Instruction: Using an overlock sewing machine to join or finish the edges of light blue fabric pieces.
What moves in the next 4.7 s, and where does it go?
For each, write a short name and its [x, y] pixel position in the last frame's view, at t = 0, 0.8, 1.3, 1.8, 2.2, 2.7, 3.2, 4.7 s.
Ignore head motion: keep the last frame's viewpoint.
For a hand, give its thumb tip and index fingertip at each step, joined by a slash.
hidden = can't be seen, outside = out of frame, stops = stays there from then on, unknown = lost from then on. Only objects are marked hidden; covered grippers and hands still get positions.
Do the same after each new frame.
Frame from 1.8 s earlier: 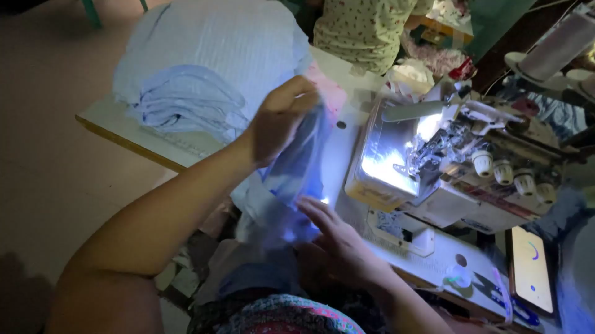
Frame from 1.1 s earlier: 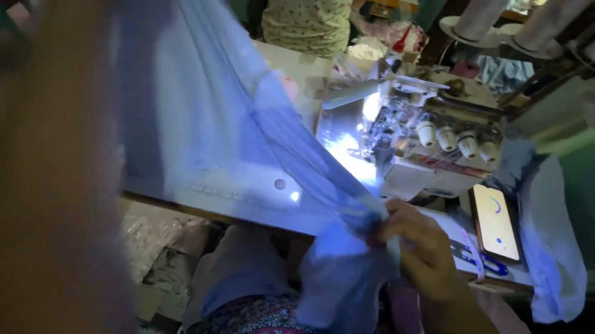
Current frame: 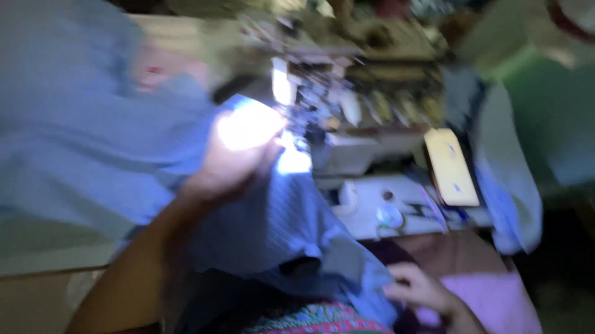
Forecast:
light blue garment body: [200, 186] [180, 174] stops
small roll of translucent tape: [390, 218] [411, 203] [507, 213] [406, 216] [398, 211] stops
light blue sleeve piece: hidden hidden hidden hidden hidden [510, 159] [513, 162] [305, 253]
left hand: [277, 144]/[284, 124] [386, 231]/[379, 217] [363, 160]/[366, 151] [467, 158]/[458, 165] [377, 195]/[387, 194] [344, 219]/[354, 204] [363, 238]/[364, 236] [312, 255]/[314, 234]
right hand: [383, 292]/[380, 292] [416, 211]/[415, 193] [506, 204]/[513, 196] [404, 225]/[418, 216] [392, 216]/[406, 208] [504, 202]/[518, 186] [523, 203]/[521, 191] [318, 272]/[311, 239]

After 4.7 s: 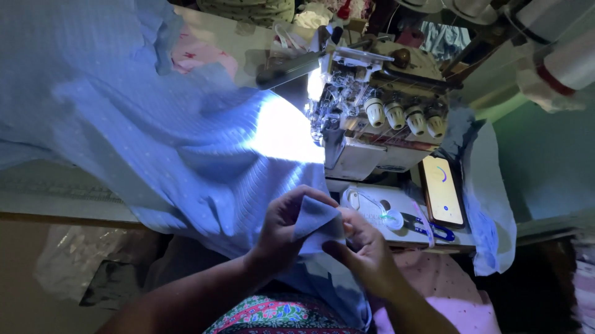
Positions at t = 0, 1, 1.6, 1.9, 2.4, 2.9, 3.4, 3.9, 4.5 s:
light blue garment body: [205, 162] [205, 162] [205, 162] [205, 162] [205, 162] [205, 162] [186, 146] stops
light blue sleeve piece: [318, 225] [297, 190] [298, 192] [301, 192] [301, 190] [302, 185] [311, 188] [308, 183] [316, 179]
left hand: [328, 222]/[330, 208] [302, 141]/[305, 143] [299, 145]/[294, 143] [302, 139]/[296, 141] [303, 141]/[294, 140] [311, 141]/[310, 140] [320, 181]/[326, 154] [313, 167]/[325, 144] [311, 170]/[324, 153]
right hand: [326, 245]/[320, 220] [307, 219]/[307, 216] [307, 227]/[302, 219] [315, 224]/[308, 216] [312, 227]/[301, 219] [307, 215]/[299, 206] [324, 219]/[315, 213] [321, 204]/[317, 200] [332, 206]/[327, 207]

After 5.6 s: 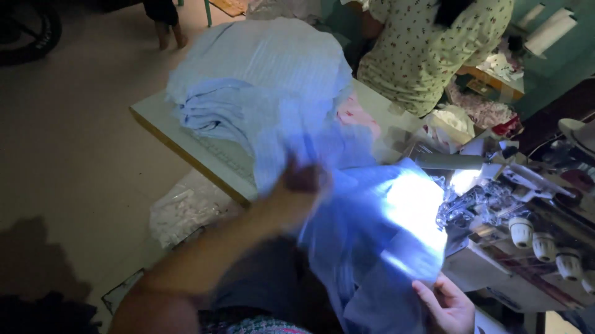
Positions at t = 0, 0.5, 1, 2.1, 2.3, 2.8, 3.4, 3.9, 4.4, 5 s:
light blue garment body: [344, 204] [327, 199] [336, 195] [339, 188] stops
light blue sleeve piece: [409, 246] [411, 243] [406, 259] [405, 264] [404, 263] [410, 259] stops
left hand: [322, 191]/[330, 191] [413, 209]/[413, 208] [422, 245]/[437, 242] [437, 240]/[438, 236] [438, 233]/[438, 229] [433, 227]/[434, 224] [429, 228]/[437, 225] [428, 234]/[434, 229] [437, 240]/[438, 233] [436, 226]/[438, 222]
right hand: [416, 286]/[417, 280] [391, 283]/[392, 283] [399, 288]/[399, 289] [403, 282]/[404, 291] [400, 279]/[405, 289] [414, 282]/[411, 289] [407, 281]/[407, 281] [410, 280]/[411, 288] [413, 280]/[410, 287] [412, 282]/[414, 284]

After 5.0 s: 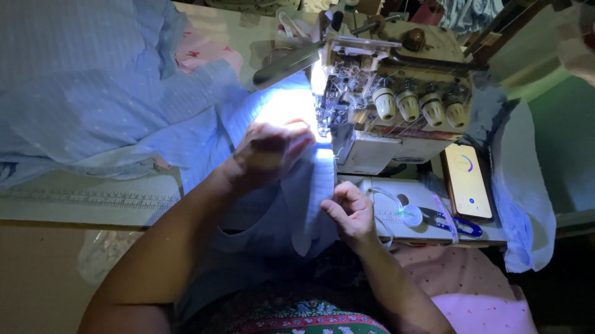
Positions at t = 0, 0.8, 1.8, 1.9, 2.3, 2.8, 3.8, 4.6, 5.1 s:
light blue garment body: [214, 148] [215, 145] [219, 172] [210, 178] [200, 165] [203, 164] [203, 167] [199, 173] [202, 174]
light blue sleeve piece: [311, 181] [313, 181] [300, 173] [303, 173] [304, 173] [310, 168] [307, 161] [310, 161] [305, 146]
left hand: [313, 141]/[313, 137] [310, 157]/[310, 150] [166, 70]/[166, 58] [212, 88]/[208, 97] [315, 155]/[313, 154] [317, 139]/[321, 137] [332, 161]/[334, 143] [317, 140]/[321, 132] [319, 154]/[319, 155]
right hand: [324, 201]/[327, 201] [325, 193]/[327, 197] [318, 195]/[326, 198] [324, 191]/[326, 194] [308, 204]/[318, 205] [310, 210]/[314, 206] [321, 200]/[318, 204] [343, 197]/[334, 179] [323, 204]/[329, 210]

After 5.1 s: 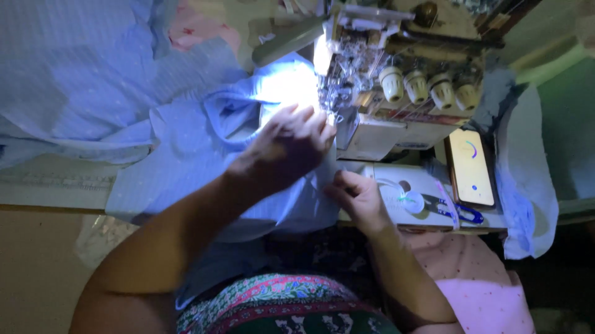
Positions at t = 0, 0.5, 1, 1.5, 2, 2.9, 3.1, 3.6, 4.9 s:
light blue garment body: [200, 153] [195, 150] [199, 154] [201, 149] [205, 147] [210, 143] [210, 147] [212, 136] [233, 175]
light blue sleeve piece: [307, 125] [302, 110] [303, 106] [305, 102] [305, 92] [302, 84] [301, 83] [293, 75] hidden
left hand: [321, 133]/[321, 134] [327, 153]/[331, 128] [310, 153]/[326, 138] [311, 143]/[323, 136] [321, 141]/[319, 140] [327, 141]/[325, 140] [321, 154]/[323, 148] [321, 134]/[323, 123] [226, 257]/[219, 261]
right hand: [325, 186]/[330, 192] [313, 187]/[326, 191] [319, 179]/[323, 184] [325, 183]/[327, 183] [326, 186]/[325, 185] [313, 189]/[311, 190] [315, 192]/[311, 192] [301, 166]/[295, 170] [357, 169]/[355, 161]

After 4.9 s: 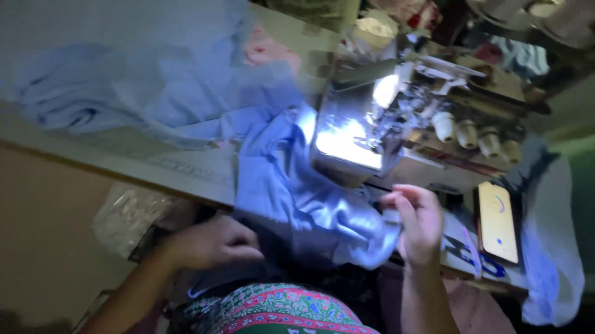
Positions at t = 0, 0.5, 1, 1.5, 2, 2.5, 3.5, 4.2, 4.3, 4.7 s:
light blue garment body: [279, 181] [254, 211] [252, 249] [297, 202] [319, 212] [314, 214] [315, 202] [321, 204] stops
light blue sleeve piece: [553, 237] [553, 237] [553, 237] [553, 237] [553, 237] [553, 237] [553, 237] [554, 230] [555, 232] outside
left hand: [259, 254]/[250, 257] [200, 315]/[221, 289] [221, 53]/[230, 37] [341, 155]/[347, 127] [335, 142]/[352, 137] [357, 156]/[368, 139] [334, 155]/[349, 133] [295, 181]/[312, 160] [289, 182]/[307, 161] [311, 214]/[335, 199]
right hand: [398, 197]/[396, 190] [262, 182]/[254, 177] unknown

